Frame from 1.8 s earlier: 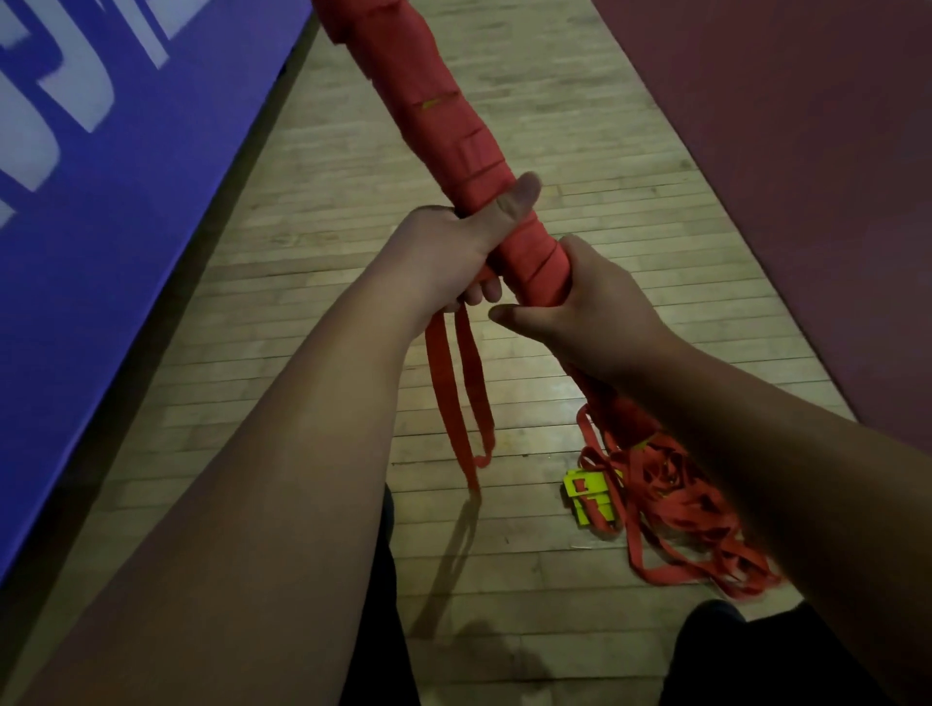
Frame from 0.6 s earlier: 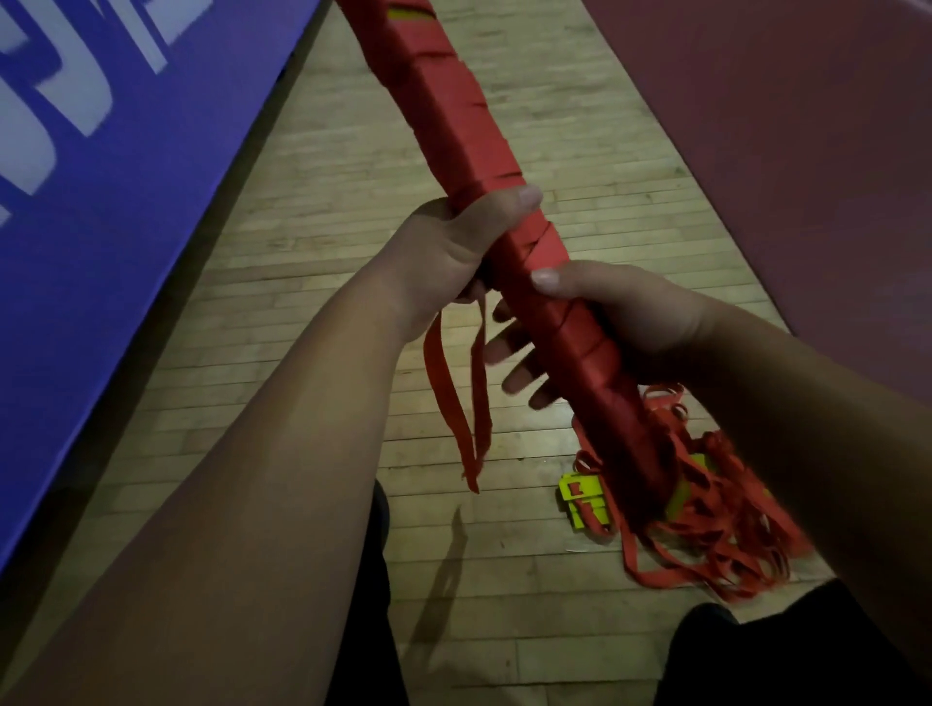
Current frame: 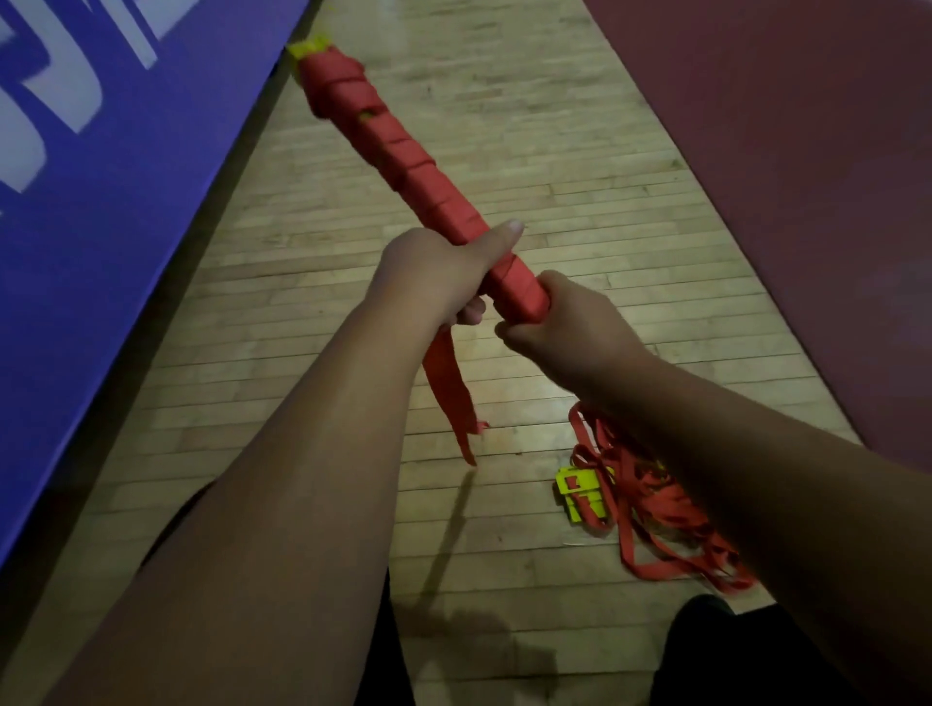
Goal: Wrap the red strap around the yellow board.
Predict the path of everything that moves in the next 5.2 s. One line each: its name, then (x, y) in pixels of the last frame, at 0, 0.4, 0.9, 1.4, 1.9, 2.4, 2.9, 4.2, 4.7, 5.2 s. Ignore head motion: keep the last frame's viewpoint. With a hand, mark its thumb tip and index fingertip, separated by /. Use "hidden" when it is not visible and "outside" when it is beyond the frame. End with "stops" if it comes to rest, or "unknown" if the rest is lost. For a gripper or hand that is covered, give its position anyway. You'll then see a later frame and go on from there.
yellow board bundle wrapped in red strap: (517, 288) (515, 273) (516, 272) (524, 257) (515, 268) (525, 266) (525, 291) (516, 319) (524, 275) (528, 303)
left hand: (519, 212)/(487, 275) (536, 198)/(512, 257) (532, 207)/(492, 274) (524, 173)/(509, 249) (519, 208)/(488, 272) (525, 184)/(496, 252) (511, 199)/(493, 281) (494, 210)/(476, 292) (497, 162)/(490, 242) (515, 184)/(492, 278)
right hand: (497, 330)/(520, 307) (509, 285)/(488, 312) (494, 320)/(519, 304) (510, 264)/(497, 307) (488, 300)/(532, 304) (511, 264)/(496, 315) (487, 320)/(510, 320) (477, 361)/(520, 317) (490, 293)/(489, 301) (493, 332)/(504, 330)

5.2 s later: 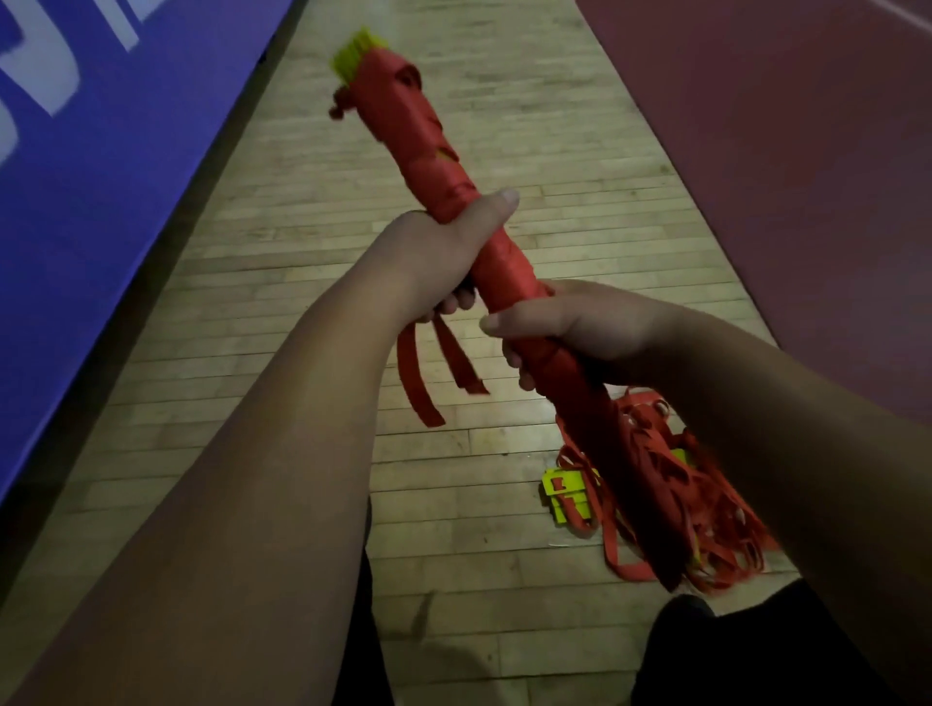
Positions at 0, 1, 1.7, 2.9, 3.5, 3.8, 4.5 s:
yellow board bundle wrapped in red strap: (521, 306) (527, 329) (525, 311) (520, 326) (512, 355) (505, 391) (499, 368)
left hand: (511, 186)/(486, 280) (522, 233)/(484, 308) (520, 202)/(474, 273) (492, 239)/(459, 288) (499, 276)/(476, 288) (503, 262)/(477, 295) (500, 287)/(480, 292)
right hand: (485, 335)/(497, 332) (495, 354)/(512, 339) (481, 325)/(483, 334) (469, 326)/(510, 328) (478, 343)/(508, 326) (470, 372)/(505, 347) (465, 330)/(490, 288)

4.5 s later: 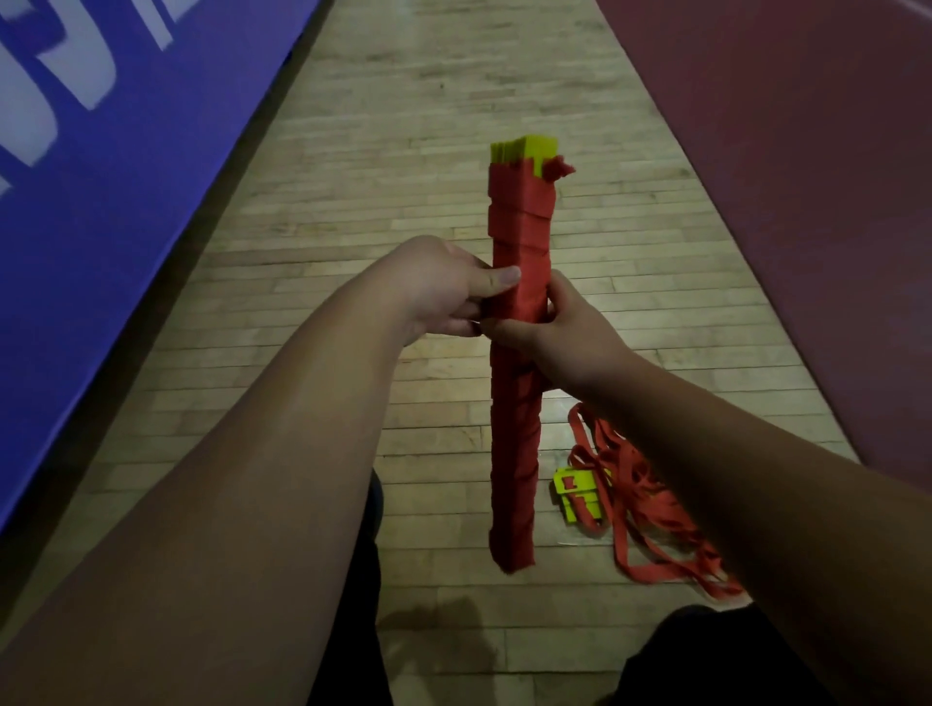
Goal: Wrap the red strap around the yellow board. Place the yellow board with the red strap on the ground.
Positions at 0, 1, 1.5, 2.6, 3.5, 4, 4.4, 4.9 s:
yellow board bundle wrapped in red strap: (517, 357) (495, 448) (490, 475) (477, 501) (476, 511) stops
folded yellow slats with loose red straps: (644, 492) (644, 492) (644, 492) (644, 492) (644, 492) (662, 420) (673, 412) (673, 410)
left hand: (520, 278)/(499, 283) (500, 371)/(495, 391) (497, 399)/(490, 423) (474, 427)/(467, 439) (504, 444)/(502, 443) (576, 510)/(568, 469) (578, 502)/(579, 459) (583, 517)/(570, 459)
right hand: (484, 320)/(509, 280) (473, 414)/(498, 401) (476, 434)/(495, 430) (472, 451)/(483, 445) (556, 477)/(555, 490) (607, 513)/(606, 530) (616, 508)/(614, 505) (614, 510)/(606, 502)

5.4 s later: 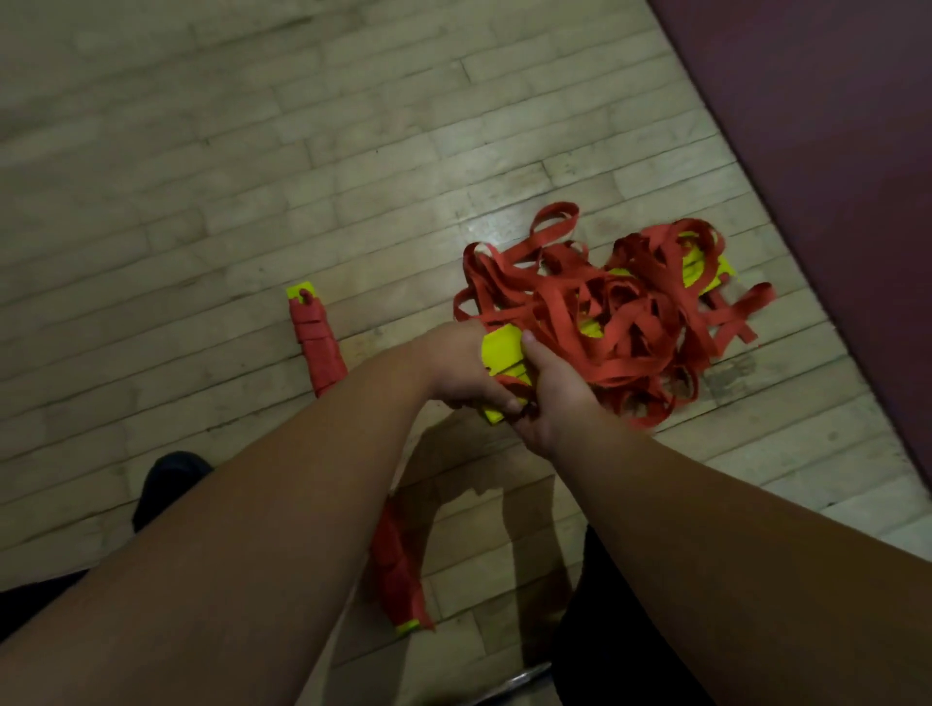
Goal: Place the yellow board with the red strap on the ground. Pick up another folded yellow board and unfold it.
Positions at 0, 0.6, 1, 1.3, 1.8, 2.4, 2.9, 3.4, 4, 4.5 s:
folded yellow slats with loose red straps: (597, 313) (605, 213) (604, 56) outside (372, 7) (236, 67) (238, 90) (304, 51) (298, 78) (358, 137)
left hand: (514, 407)/(504, 363) (578, 342)/(545, 341) (633, 288)/(543, 318) (520, 4)/(476, 224) outside/(275, 2) unknown
right hand: (511, 336)/(498, 353) (557, 213)/(526, 252) (559, 166)/(536, 176) outside/(429, 15) (195, 32)/(198, 62) (110, 192)/(39, 129) outside/(40, 187) outside (102, 100)/(51, 67) outside/(22, 60)

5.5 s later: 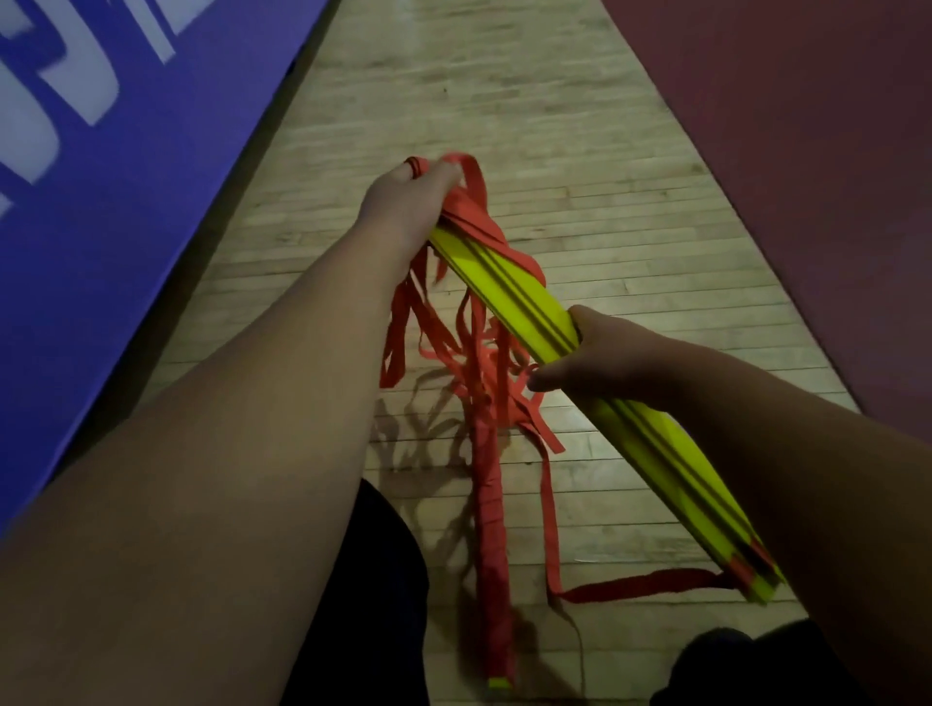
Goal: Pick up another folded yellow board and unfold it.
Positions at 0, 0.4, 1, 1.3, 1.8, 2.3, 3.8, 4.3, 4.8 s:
folded yellow slats with loose red straps: (571, 364) (571, 370) (556, 356) (560, 360) (555, 361) (560, 362) (556, 360) (554, 339) (541, 343)
left hand: (460, 171)/(452, 185) (361, 140)/(383, 192) (444, 180)/(473, 210) (414, 157)/(386, 151) (443, 182)/(485, 233) (482, 215)/(506, 238) (527, 194)/(500, 231) (524, 168)/(543, 190) (497, 200)/(508, 224)
right hand: (528, 386)/(551, 346) (533, 391)/(543, 360) (520, 355)/(518, 344) (528, 359)/(526, 364) (541, 337)/(528, 362) (562, 317)/(529, 348) (544, 270)/(562, 301) (609, 208)/(562, 257) (591, 243)/(544, 277)

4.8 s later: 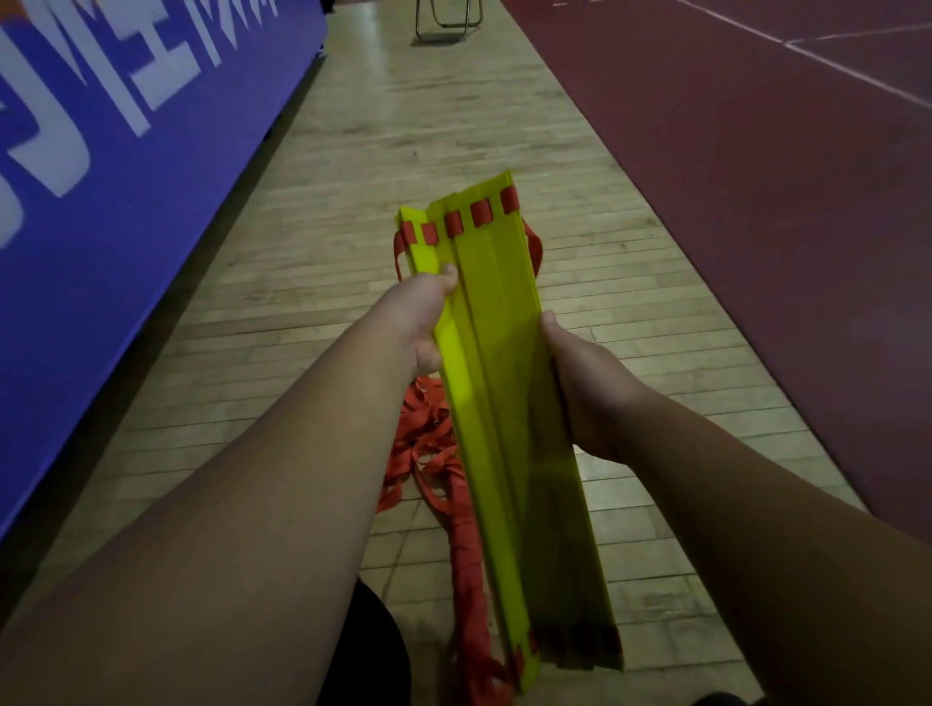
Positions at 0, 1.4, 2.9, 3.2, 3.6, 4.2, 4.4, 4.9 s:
folded yellow slats with loose red straps: (507, 408) (520, 394) (506, 391) (510, 382) (518, 381) (525, 385) (524, 386) (519, 372)
left hand: (457, 271)/(469, 291) (510, 275)/(484, 290) (539, 298)/(524, 322) (535, 282)/(524, 292) (533, 252)/(515, 268) (529, 269)/(529, 275) (524, 270)/(531, 277) (523, 250)/(486, 260)
right hand: (546, 312)/(505, 343) (520, 333)/(517, 344) (510, 385)/(529, 375) (536, 350)/(553, 346) (527, 333)/(543, 338) (538, 324)/(524, 336) (520, 311)/(521, 325) (524, 313)/(535, 330)

